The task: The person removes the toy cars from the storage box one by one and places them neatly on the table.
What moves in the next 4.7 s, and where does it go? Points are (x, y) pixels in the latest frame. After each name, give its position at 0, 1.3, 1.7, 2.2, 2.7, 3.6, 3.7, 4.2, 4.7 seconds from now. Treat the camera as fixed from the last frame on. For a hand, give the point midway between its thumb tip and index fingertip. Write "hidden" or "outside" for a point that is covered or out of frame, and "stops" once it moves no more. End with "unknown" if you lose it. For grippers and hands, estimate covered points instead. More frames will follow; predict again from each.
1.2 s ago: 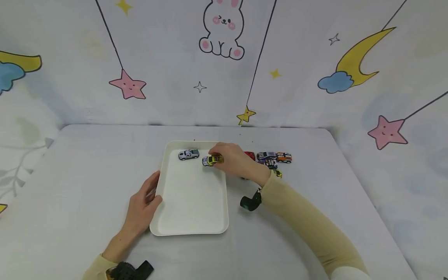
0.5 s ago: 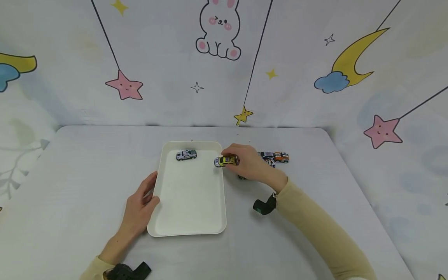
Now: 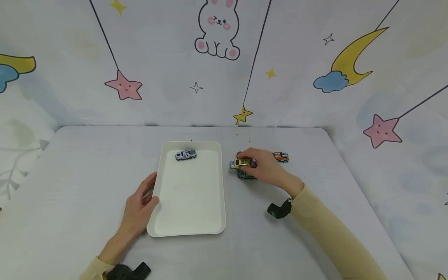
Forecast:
yellow and white toy car: (243, 163) (284, 161) (284, 163) stops
right hand: (241, 164) (286, 162) (288, 164) (287, 166) (287, 166) (269, 163) (263, 163) (220, 160) (191, 156)

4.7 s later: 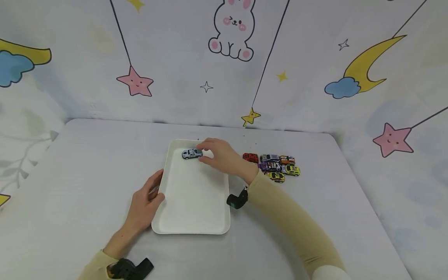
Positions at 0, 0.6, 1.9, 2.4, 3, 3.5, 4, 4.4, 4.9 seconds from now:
silver-white toy car with dark markings: (193, 153) (192, 154) (209, 162) (222, 161) (253, 167) (272, 171) (288, 173) (297, 179) (294, 180)
right hand: (199, 155) (193, 156) (209, 163) (221, 163) (253, 169) (271, 172) (289, 175) (299, 179) (297, 178)

